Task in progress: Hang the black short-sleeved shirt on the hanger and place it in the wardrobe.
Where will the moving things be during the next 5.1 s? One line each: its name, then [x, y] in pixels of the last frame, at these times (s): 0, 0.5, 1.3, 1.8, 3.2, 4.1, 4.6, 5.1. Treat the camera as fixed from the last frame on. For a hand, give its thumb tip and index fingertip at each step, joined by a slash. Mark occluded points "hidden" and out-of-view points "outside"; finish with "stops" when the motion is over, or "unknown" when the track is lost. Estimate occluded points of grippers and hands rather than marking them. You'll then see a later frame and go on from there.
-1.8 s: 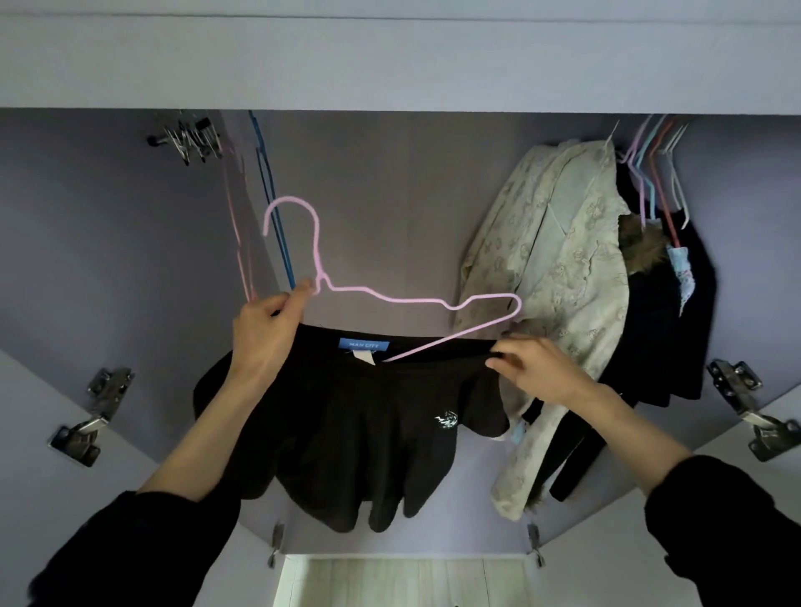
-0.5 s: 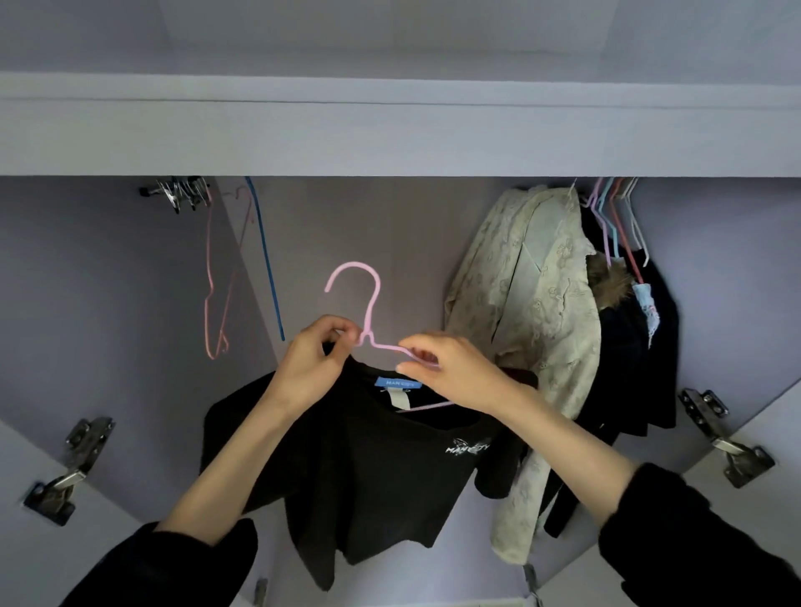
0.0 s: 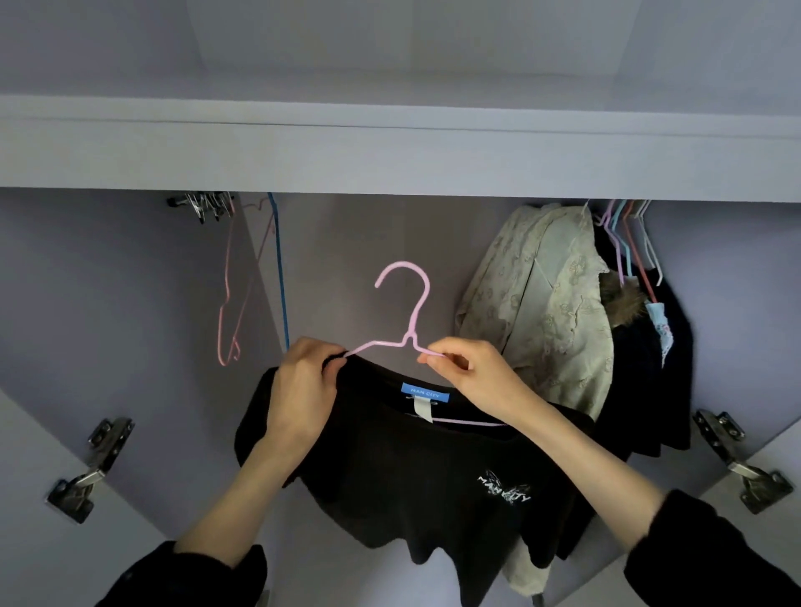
black short-sleeved shirt: [411, 482] [433, 501] [461, 505] [495, 433] [519, 377] [528, 367] [544, 377] [552, 391]
pink plastic hanger: [411, 340] [449, 353] [469, 356] [552, 281] [557, 246] [569, 232] [587, 227] [593, 221]
left hand: [336, 358]/[339, 349] [348, 361]/[356, 363] [384, 367]/[388, 367] [436, 255]/[505, 186] [426, 240]/[511, 177] [426, 241]/[508, 179] [422, 244]/[511, 181] [423, 329]/[462, 253]
right hand: [425, 356]/[412, 361] [455, 362]/[447, 371] [488, 378]/[476, 379] [550, 312]/[541, 294] [547, 261]/[546, 251] [564, 248]/[565, 230] [579, 254]/[580, 234] [566, 309]/[562, 284]

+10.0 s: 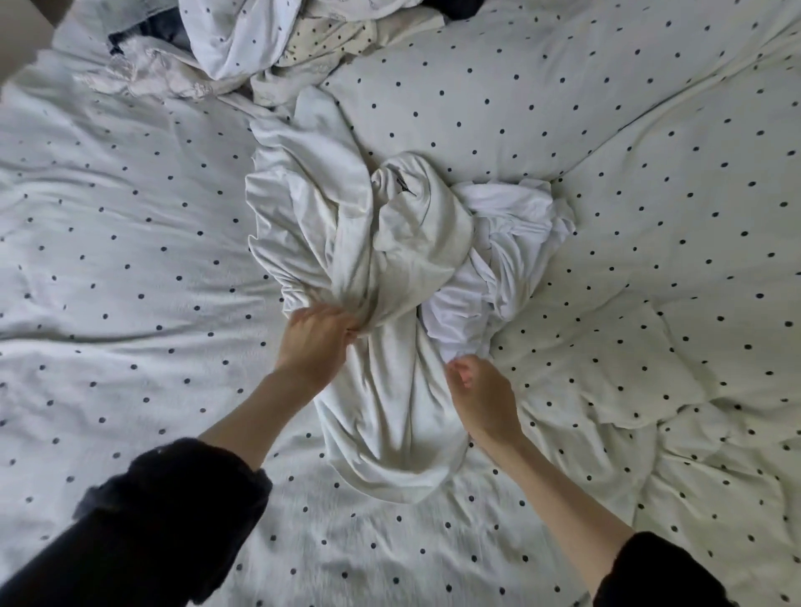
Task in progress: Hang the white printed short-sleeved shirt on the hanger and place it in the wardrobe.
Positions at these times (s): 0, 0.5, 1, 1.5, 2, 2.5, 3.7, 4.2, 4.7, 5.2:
white printed short-sleeved shirt: [369, 294] [369, 325] [403, 364] [455, 404] hidden hidden hidden hidden outside outside
left hand: [351, 335]/[355, 322] [363, 450]/[376, 424] [424, 449]/[451, 388] [432, 356]/[458, 363] unknown
right hand: [449, 365]/[445, 365] [432, 398]/[428, 402] [504, 453]/[509, 476] [647, 431]/[622, 411] unknown

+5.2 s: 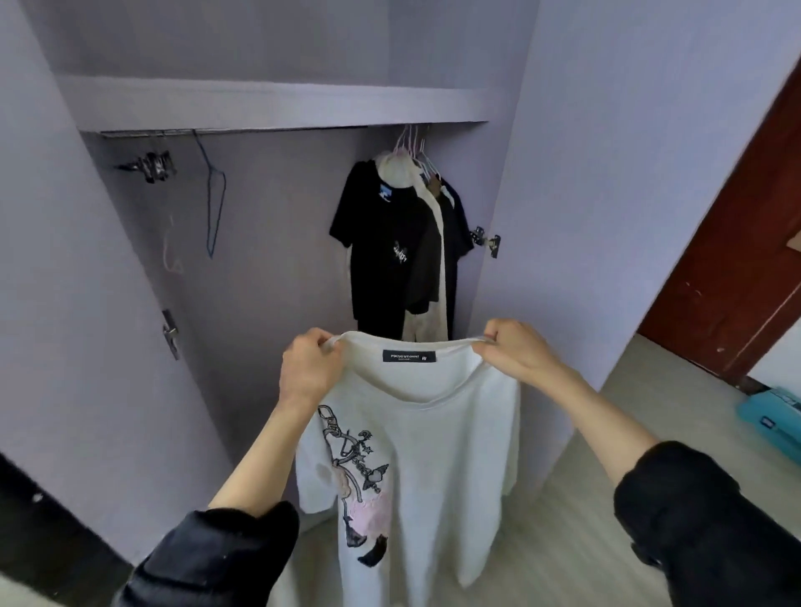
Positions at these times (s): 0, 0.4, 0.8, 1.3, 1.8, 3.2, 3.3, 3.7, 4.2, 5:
white printed short-sleeved shirt: [411, 469] [351, 368] [317, 337] [263, 319] [261, 324] [254, 331] [258, 333] [287, 331] [319, 330] [291, 339]
blue wire hanger: [215, 200] [215, 200] [215, 200] [215, 200] [211, 193] [255, 211] [270, 232] [326, 243] [346, 250] [350, 246]
left hand: [339, 338]/[338, 342] [281, 320]/[282, 324] [257, 301]/[263, 293] [220, 284]/[226, 273] [201, 291]/[207, 278] [208, 292]/[211, 281] [217, 292]/[220, 282] [245, 274]/[250, 267] [256, 263]/[258, 268] [247, 260]/[250, 269]
right hand: [478, 344]/[492, 352] [390, 287]/[399, 285] [345, 279]/[345, 280] [239, 224]/[241, 231] [193, 209]/[192, 222] [264, 227]/[248, 218] [282, 238]/[268, 234] [324, 225]/[335, 246] [342, 225]/[356, 244] [342, 216]/[353, 236]

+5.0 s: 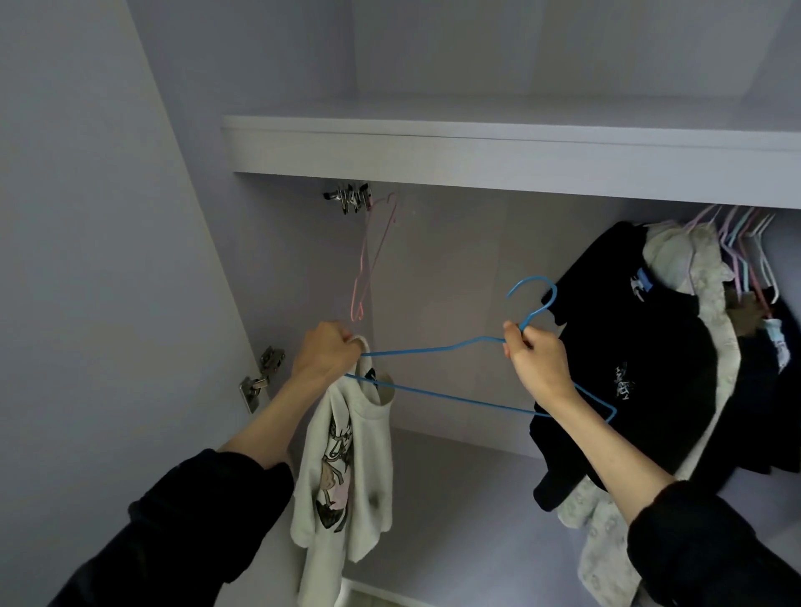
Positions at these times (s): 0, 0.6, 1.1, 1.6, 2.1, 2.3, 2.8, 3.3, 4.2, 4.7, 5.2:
white printed short-sleeved shirt: [344, 469] [380, 466] [400, 471] [391, 455] [392, 434] [394, 436] [429, 462] [463, 473] [471, 488] [487, 497] [566, 470]
blue wire hanger: [507, 365] [480, 356] [463, 363] [461, 341] [443, 308] [406, 311] [443, 337] [474, 344] [503, 341] [522, 361] [581, 322]
left hand: [352, 339]/[351, 350] [376, 340]/[375, 350] [422, 329]/[423, 336] [412, 314]/[413, 317] [387, 282]/[388, 283] [355, 300]/[356, 302] [395, 320]/[399, 321] [418, 326]/[427, 326] [413, 348]/[409, 346] [406, 358]/[419, 353] [467, 259]/[531, 196]
right hand: [506, 324]/[514, 358] [470, 317]/[485, 348] [453, 311]/[465, 339] [485, 306]/[492, 332] [456, 393]/[459, 378] [509, 385]/[506, 375] [509, 368]/[514, 373] [458, 323]/[479, 343] [495, 320]/[500, 341] [529, 360]/[526, 370] [593, 352]/[568, 327]

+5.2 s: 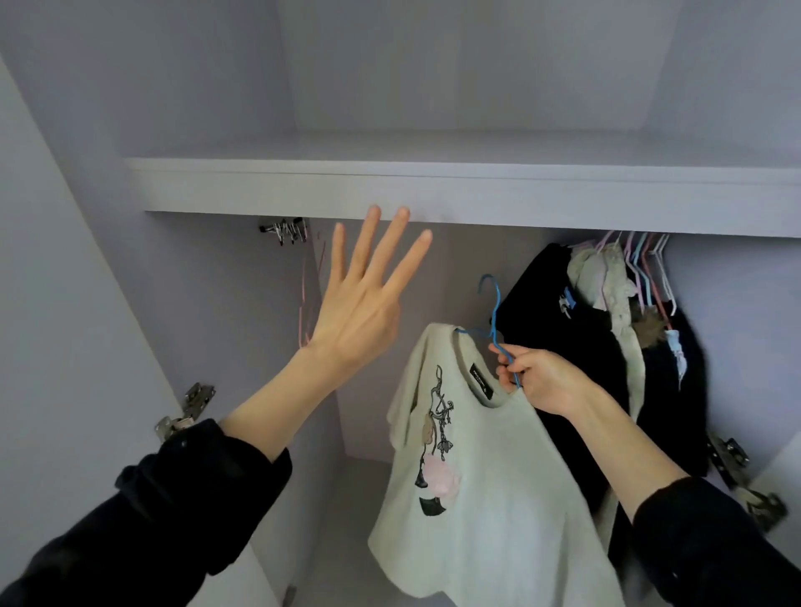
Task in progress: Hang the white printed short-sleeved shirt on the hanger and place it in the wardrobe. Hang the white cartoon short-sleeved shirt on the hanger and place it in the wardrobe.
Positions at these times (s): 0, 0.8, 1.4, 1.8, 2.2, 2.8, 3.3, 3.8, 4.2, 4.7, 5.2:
white printed short-sleeved shirt: [482, 494] [528, 395] [551, 392] [554, 408] [558, 419] hidden hidden hidden hidden hidden hidden
blue wire hanger: [492, 344] [574, 272] [593, 257] [595, 264] [595, 264] hidden hidden hidden hidden hidden hidden
left hand: [370, 289]/[416, 229] [374, 277]/[417, 215] [372, 278]/[419, 214] [375, 293]/[410, 218] [280, 403]/[290, 349] unknown
right hand: [509, 372]/[486, 349] [572, 271]/[569, 262] [594, 277]/[588, 270] [584, 309]/[596, 289] [393, 361]/[394, 336] unknown

